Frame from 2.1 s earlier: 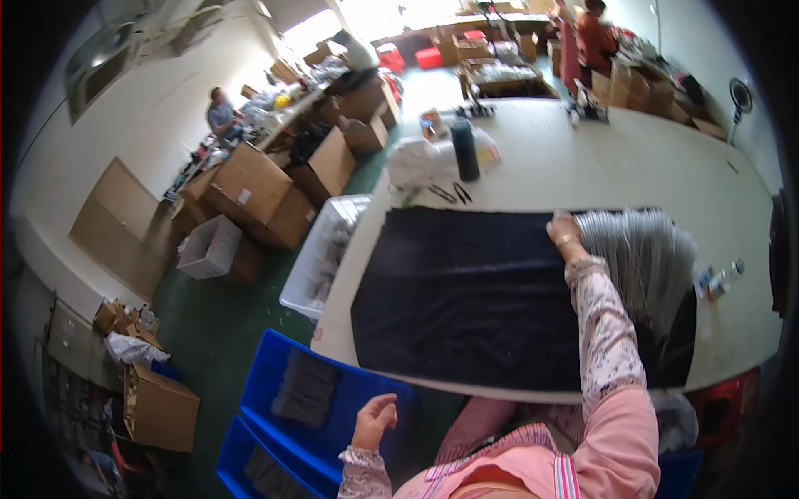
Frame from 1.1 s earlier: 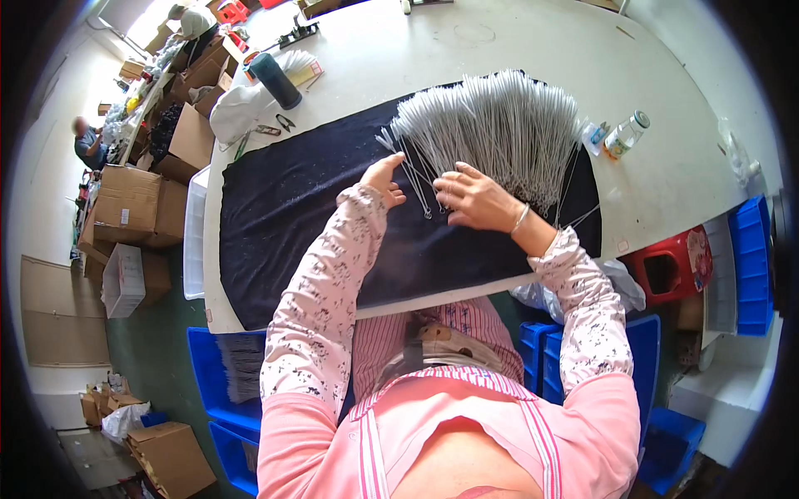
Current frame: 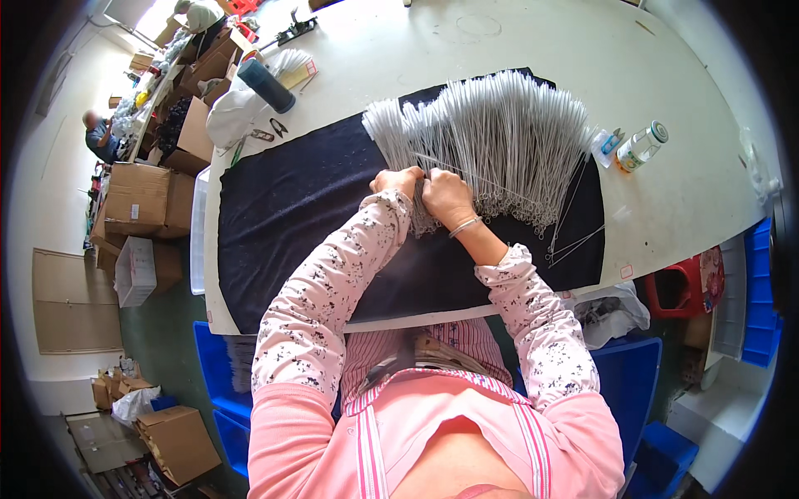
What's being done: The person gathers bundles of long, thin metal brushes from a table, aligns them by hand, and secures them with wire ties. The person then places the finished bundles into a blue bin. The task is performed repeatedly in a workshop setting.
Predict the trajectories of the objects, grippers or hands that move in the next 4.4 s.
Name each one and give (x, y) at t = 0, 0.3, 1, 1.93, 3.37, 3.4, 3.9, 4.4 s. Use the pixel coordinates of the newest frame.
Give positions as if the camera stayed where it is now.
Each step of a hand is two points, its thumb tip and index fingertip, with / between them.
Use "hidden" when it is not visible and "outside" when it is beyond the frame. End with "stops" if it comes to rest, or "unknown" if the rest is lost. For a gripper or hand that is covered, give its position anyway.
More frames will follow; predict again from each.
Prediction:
bundle of thin metal brushes: (402, 168) (398, 170) (389, 171) (368, 173) (318, 303) (324, 311) (296, 303) (309, 281)
left hand: (412, 174)/(405, 182) (414, 168)/(414, 172) (402, 169)/(405, 171) (374, 163)/(391, 171) (328, 320)/(336, 318) (336, 330)/(344, 329) (311, 333)/(298, 299) (325, 264)/(312, 231)
right hand: (431, 180)/(435, 181) (418, 187)/(416, 185) (432, 152)/(431, 164) (401, 168)/(415, 164) (324, 306)/(299, 298) (324, 313)/(301, 309) (321, 318)/(313, 299) (266, 346)/(243, 248)

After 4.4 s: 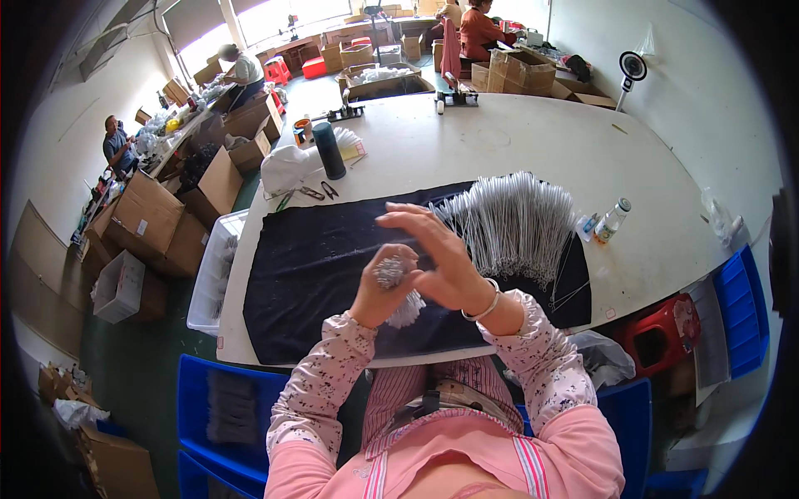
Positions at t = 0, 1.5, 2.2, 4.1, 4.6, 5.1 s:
bundle of thin metal brushes: (396, 287) (386, 288) (413, 315) (375, 316) (375, 317) (366, 318)
left hand: (416, 271)/(408, 247) (404, 274)/(401, 269) (423, 383)/(436, 378) (407, 364)/(394, 336) (401, 368)/(393, 336) (402, 363)/(384, 334)
right hand: (410, 289)/(392, 224) (447, 266)/(442, 267) (406, 325)/(397, 322) (394, 302)/(394, 307) stops

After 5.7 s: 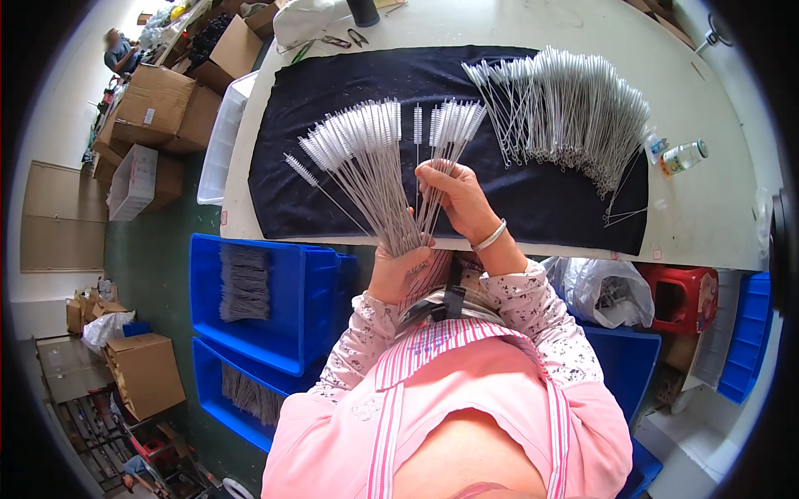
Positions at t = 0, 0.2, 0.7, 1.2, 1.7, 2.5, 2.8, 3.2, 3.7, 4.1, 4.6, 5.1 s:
bundle of thin metal brushes: (392, 185) (393, 185) (420, 167) (441, 168) (411, 170) (393, 180) (391, 180) (387, 181) (379, 178) (383, 181) (403, 183) (395, 170)
single thin metal brush: hidden hidden (502, 163) (623, 215) stops
single thin metal brush: hidden hidden hidden hidden hidden hidden hidden hidden hidden (423, 163) (576, 156) (624, 214)
left hand: (428, 252)/(411, 211) (425, 254)/(411, 211) (440, 266)/(434, 212) (461, 261)/(458, 214) (444, 247)/(433, 211) (423, 251)/(416, 212) (420, 247)/(414, 208) (418, 245)/(404, 208) (415, 245)/(397, 210) (426, 247)/(409, 210) (431, 254)/(419, 217) (433, 247)/(419, 204)
right hand: (427, 168)/(421, 169) (461, 146)/(422, 163) (500, 149)/(491, 153) (647, 197)/(642, 201) (444, 166)/(432, 167) (408, 180)/(404, 183) (416, 177)/(415, 181) (408, 171)/(417, 156) (406, 163)/(418, 161) (412, 154)/(422, 163) (595, 129)/(590, 139) (538, 164)/(533, 164)

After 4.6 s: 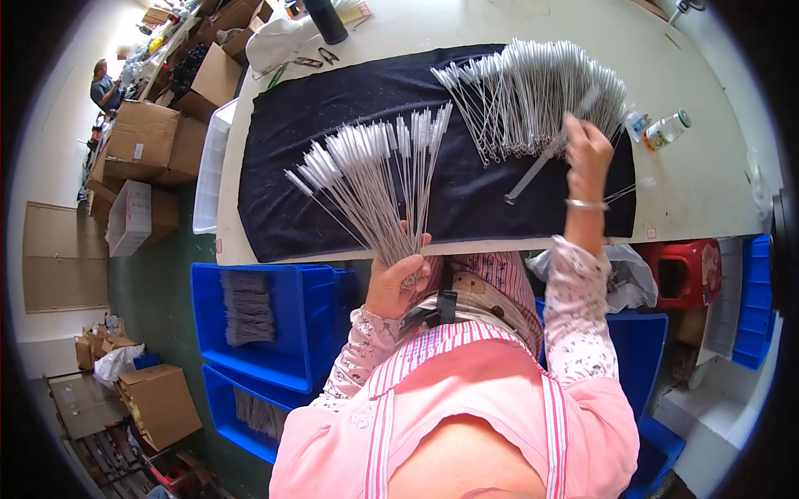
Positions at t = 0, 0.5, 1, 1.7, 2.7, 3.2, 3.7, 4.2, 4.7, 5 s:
bundle of thin metal brushes: (385, 193) (374, 182) (362, 198) (369, 195) (374, 196) (375, 194) (379, 196) (381, 198) (385, 198) (389, 198)
single thin metal brush: (553, 146) (610, 199) stops
left hand: (418, 260)/(404, 224) (419, 253)/(402, 212) (398, 261)/(387, 225) (395, 262)/(393, 224) (401, 262)/(389, 222) (409, 261)/(388, 220) (411, 261)/(390, 223) (408, 259)/(390, 224) (404, 253)/(399, 224) (398, 250)/(397, 225)
right hand: (572, 115)/(568, 126) (517, 159)/(513, 159) (383, 190)/(381, 193) (383, 193)/(380, 194) (398, 177)/(389, 184) (394, 181)/(391, 179) (390, 188)/(393, 189) (393, 189)/(394, 191) stops

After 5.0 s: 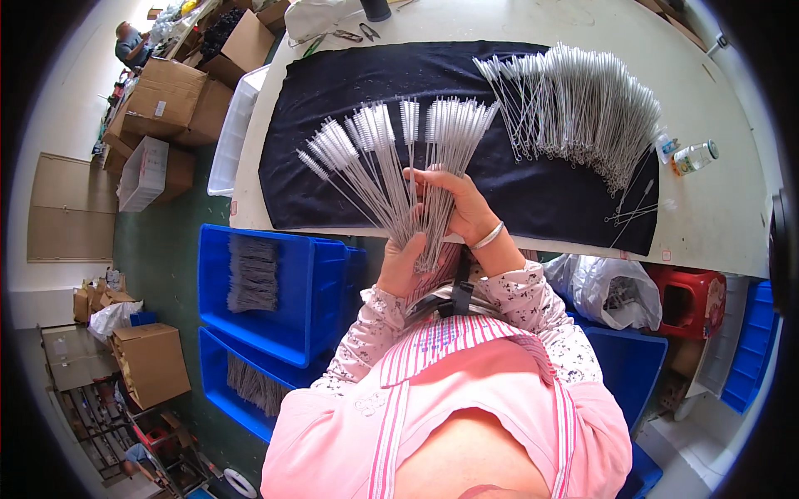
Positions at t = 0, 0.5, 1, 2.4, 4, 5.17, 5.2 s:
bundle of thin metal brushes: (417, 180) (417, 178) (422, 178) (444, 175) (422, 178) (418, 197) (412, 186)
left hand: (420, 233)/(421, 209) (422, 231)/(416, 204) (417, 228)/(421, 213) (417, 214)/(420, 210) (429, 225)/(423, 227) (426, 261)/(434, 249) (427, 253)/(427, 242)
right hand: (428, 172)/(423, 172) (427, 171)/(421, 165) (441, 171)/(432, 170) (459, 165)/(437, 161) (444, 168)/(432, 168) (415, 208)/(393, 198) (418, 202)/(401, 196)

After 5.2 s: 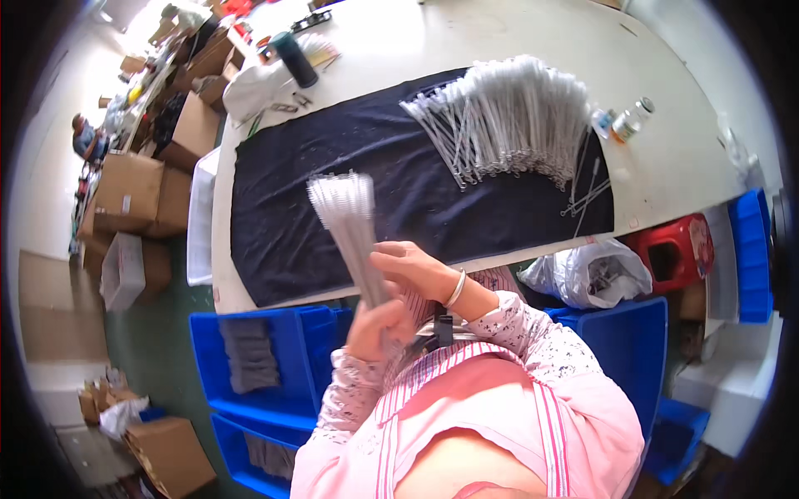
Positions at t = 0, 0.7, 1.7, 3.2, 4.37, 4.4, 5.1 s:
bundle of thin metal brushes: (358, 249) (269, 204) stops
bundle of thin metal brushes: hidden hidden (462, 131) (470, 116) (477, 115) (476, 118) (566, 230)
left hand: (397, 299)/(396, 289) (291, 221)/(252, 228) (465, 126)/(453, 131) (470, 116)/(469, 119) (502, 118)/(495, 114) (502, 119)/(495, 115) (570, 237)/(575, 217)
right hand: (376, 257)/(361, 254) (488, 199)/(490, 202) (491, 135)/(495, 115) (497, 135)/(494, 122) (500, 135)/(493, 122) (500, 135)/(493, 122) (497, 145)/(493, 120)

